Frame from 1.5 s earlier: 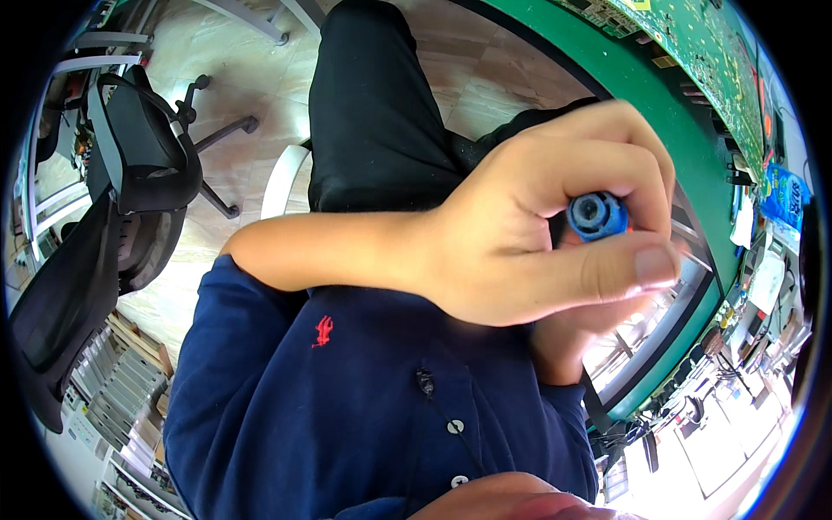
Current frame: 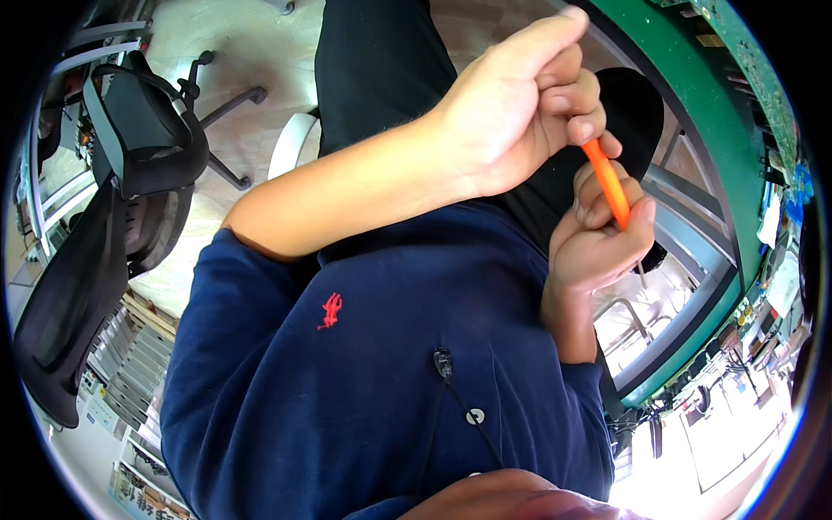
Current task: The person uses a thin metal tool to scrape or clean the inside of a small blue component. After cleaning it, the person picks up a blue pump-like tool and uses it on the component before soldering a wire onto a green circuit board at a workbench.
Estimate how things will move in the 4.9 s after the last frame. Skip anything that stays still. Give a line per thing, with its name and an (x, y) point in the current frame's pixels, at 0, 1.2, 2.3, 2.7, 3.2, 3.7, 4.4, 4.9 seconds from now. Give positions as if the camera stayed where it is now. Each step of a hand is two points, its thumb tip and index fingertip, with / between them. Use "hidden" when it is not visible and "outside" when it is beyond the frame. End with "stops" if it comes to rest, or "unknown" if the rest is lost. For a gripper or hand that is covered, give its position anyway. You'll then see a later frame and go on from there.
orange-handled double-ended metal tool: (614, 192) (522, 135) (531, 144) (572, 138) (590, 108) (628, 189) (754, 311) (750, 303)
small blue plastic nozzle: hidden hidden hidden (518, 61) (522, 79) (560, 106) (632, 131) (619, 145)
left hand: (572, 20)/(583, 57) (522, 78)/(511, 87) (499, 52)/(492, 64) (522, 45)/(526, 59) (529, 92)/(529, 72) (554, 126)/(575, 101) (610, 156)/(654, 121) (592, 157)/(629, 134)
right hand: (650, 201)/(595, 218) (523, 127)/(522, 138) (533, 142)/(533, 157) (595, 136)/(575, 116) (595, 115)/(597, 94) (614, 194)/(668, 204) (753, 367)/(779, 318) (754, 367)/(776, 315)

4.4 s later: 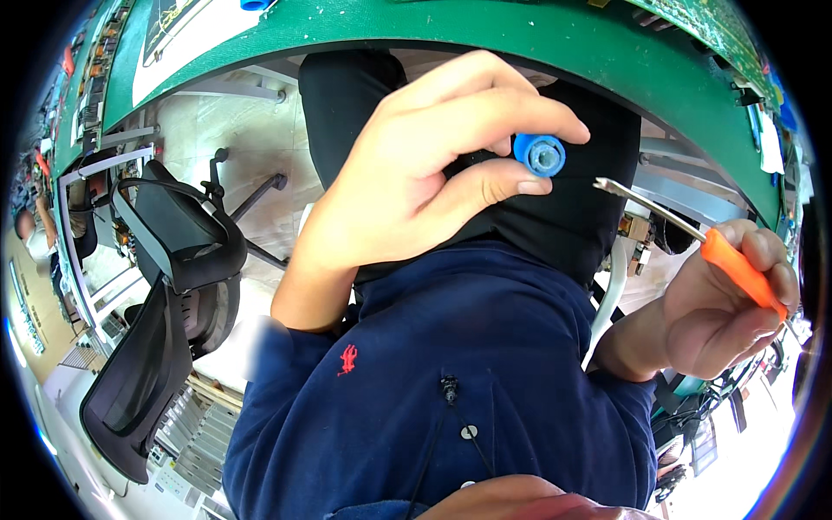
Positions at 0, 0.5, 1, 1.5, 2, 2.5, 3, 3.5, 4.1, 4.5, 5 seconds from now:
orange-handled double-ended metal tool: (745, 273) (720, 274) (688, 316) (708, 260) (752, 213) (754, 211) (754, 248) (719, 252) (740, 247) (723, 239) (690, 204)
small blue plastic nozzle: (539, 153) (540, 168) (524, 193) (541, 201) (559, 179) (543, 123) (575, 134) (542, 92) (550, 124) (529, 102) (515, 99)
left hand: (527, 186)/(559, 131) (520, 190)/(544, 154) (542, 210)/(533, 207) (562, 239)/(555, 202) (522, 136)/(577, 117) (562, 176)/(566, 99) (600, 177)/(611, 103) (568, 120)/(566, 87) (581, 157)/(576, 118) (557, 113)/(554, 102) (533, 113)/(537, 104)
right hand: (762, 335)/(774, 271) (750, 342)/(755, 278) (695, 359)/(696, 329) (741, 281)/(723, 239) (800, 242)/(769, 172) (794, 286)/(783, 187) (778, 329)/(791, 233) (736, 364)/(756, 255) (765, 339)/(753, 250) (724, 311)/(733, 253) (672, 235)/(692, 206)

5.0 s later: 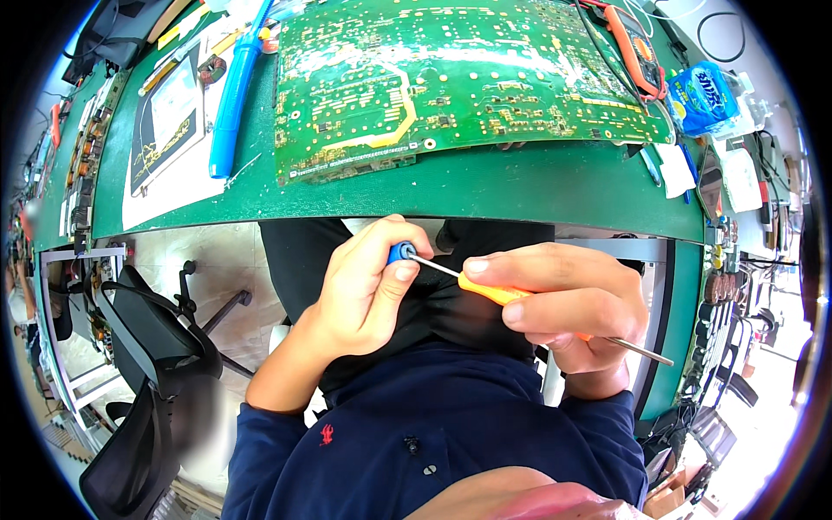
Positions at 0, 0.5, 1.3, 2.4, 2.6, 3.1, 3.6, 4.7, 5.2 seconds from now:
orange-handled double-ended metal tool: (523, 304) (555, 297) (534, 324) (548, 341) (557, 336) (558, 361) (527, 391) (576, 306) (650, 223)
small blue plastic nozzle: (402, 253) (420, 295) (410, 260) (422, 299) (433, 311) (410, 288) (407, 295) (450, 291) (405, 262)
left hand: (414, 262)/(420, 251) (433, 298)/(436, 278) (425, 269)/(429, 253) (443, 316)/(435, 289) (451, 326)/(442, 298) (432, 322)/(438, 273) (421, 322)/(435, 280) (458, 306)/(448, 284) (418, 282)/(424, 256)
right hand: (516, 327)/(516, 309) (575, 315)/(541, 304) (548, 367)/(505, 312) (534, 330)/(496, 312) (544, 319)/(504, 310) (568, 353)/(517, 305) (532, 398)/(492, 333) (576, 297)/(527, 279) (672, 205)/(601, 176)

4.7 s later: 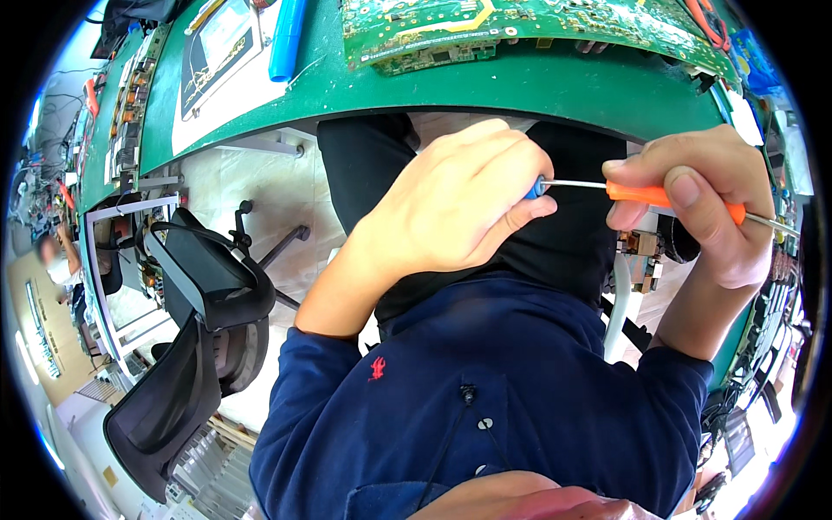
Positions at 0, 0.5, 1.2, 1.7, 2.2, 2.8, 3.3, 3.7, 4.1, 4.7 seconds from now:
orange-handled double-ended metal tool: (676, 199) (735, 133) (683, 234) (658, 230) (636, 266) (676, 230) (667, 228) (646, 232) (641, 230) (715, 206)
small blue plastic nozzle: (534, 188) (489, 142) (498, 155) (511, 166) (522, 181) (483, 155) (494, 166) (502, 172) (517, 186) (518, 185)
left hand: (542, 207)/(532, 180) (505, 164)/(510, 138) (501, 180)/(534, 118) (518, 187)/(545, 128) (522, 192)/(541, 170) (490, 177)/(509, 122) (499, 185)/(518, 141) (502, 186)/(524, 153) (513, 200)/(532, 172) (519, 191)/(539, 166)
right hand: (678, 184)/(622, 168) (752, 117)/(683, 81) (680, 241)/(640, 185) (646, 242)/(605, 192) (615, 249)/(593, 212) (665, 227)/(634, 176) (676, 218)/(628, 184) (635, 219)/(604, 184) (631, 220)/(602, 190) (720, 182)/(688, 155)

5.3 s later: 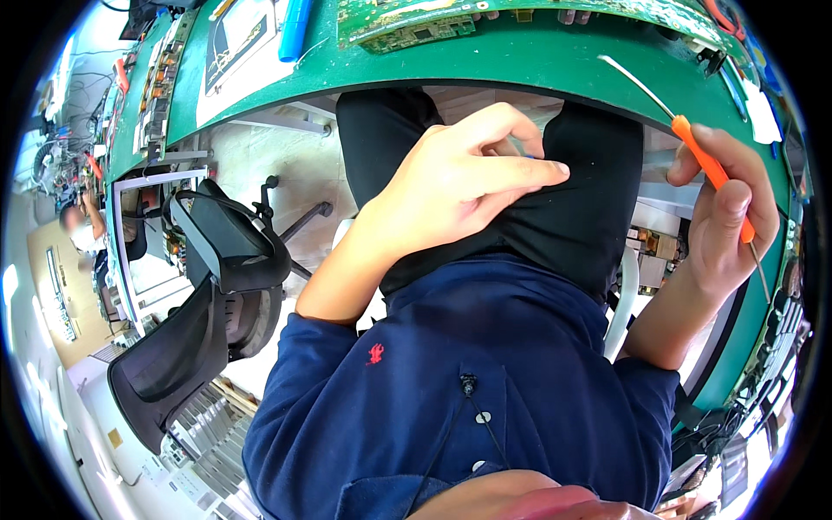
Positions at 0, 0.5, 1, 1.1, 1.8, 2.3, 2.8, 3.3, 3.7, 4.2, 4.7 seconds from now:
orange-handled double-ended metal tool: (719, 177) (748, 119) (710, 33) (685, 23) (673, 8) (626, 8) outside outside (638, 30) (682, 32) (649, 100)
small blue plastic nozzle: (540, 126) (575, 103) (573, 84) (568, 83) (570, 85) (572, 84) (575, 85) (587, 86) (585, 87) (601, 84) (507, 134)
left hand: (524, 190)/(554, 175) (566, 113)/(583, 94) (564, 95)/(576, 71) (563, 95)/(573, 71) (566, 95)/(572, 69) (567, 97)/(571, 73) (568, 95)/(572, 73) (571, 97)/(578, 79) (569, 98)/(577, 76) (595, 105)/(596, 76) (513, 149)/(517, 113)

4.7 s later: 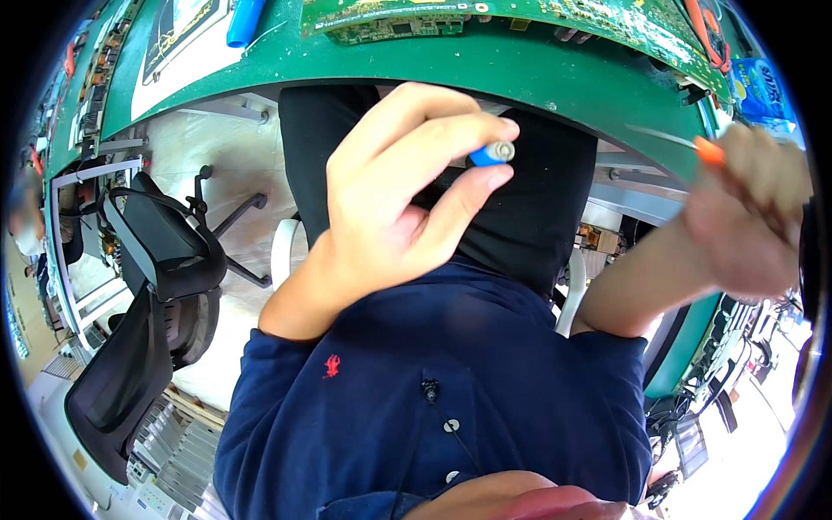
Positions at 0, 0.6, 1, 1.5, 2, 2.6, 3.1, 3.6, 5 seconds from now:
orange-handled double-ended metal tool: (640, 136) (584, 179) (568, 193) (584, 192) (591, 208) (593, 218) (596, 228) (616, 297) (608, 277)
small blue plastic nozzle: (489, 155) (403, 111) (444, 122) (455, 124) (404, 160) (447, 148) (449, 143) (460, 138) (467, 162)
left hand: (492, 170)/(506, 134) (418, 142)/(401, 74) (433, 130)/(420, 58) (400, 123)/(468, 84) (339, 111)/(476, 120) (393, 127)/(482, 116) (408, 131)/(476, 111) (421, 131)/(476, 107) (436, 136)/(503, 142)

